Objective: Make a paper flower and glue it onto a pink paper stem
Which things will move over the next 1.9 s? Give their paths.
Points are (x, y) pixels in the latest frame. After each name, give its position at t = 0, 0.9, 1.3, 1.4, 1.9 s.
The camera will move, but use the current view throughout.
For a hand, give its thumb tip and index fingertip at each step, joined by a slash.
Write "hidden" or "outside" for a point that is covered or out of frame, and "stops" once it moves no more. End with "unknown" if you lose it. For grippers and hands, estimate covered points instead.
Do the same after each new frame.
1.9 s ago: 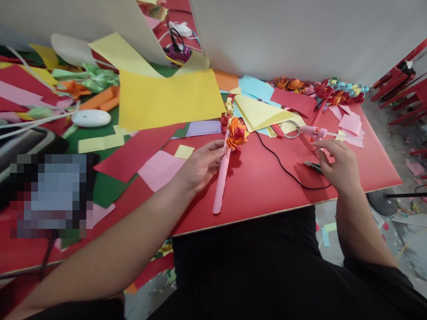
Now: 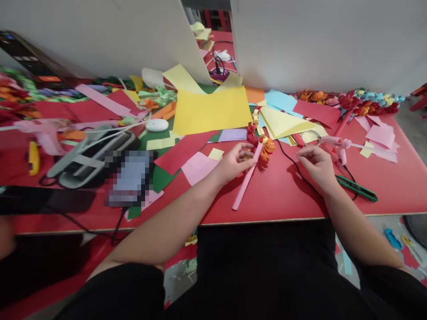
orange paper flower on pink stem: (252, 167) (252, 175) (247, 178) (245, 176) (246, 171)
left hand: (258, 160)/(253, 148) (266, 178)/(267, 171) (253, 181)/(251, 177) (249, 181)/(248, 171) (287, 163)/(289, 155)
right hand: (297, 157)/(299, 155) (295, 159)/(297, 158) (294, 161)/(296, 158) (294, 161)/(297, 159) (283, 154)/(289, 147)

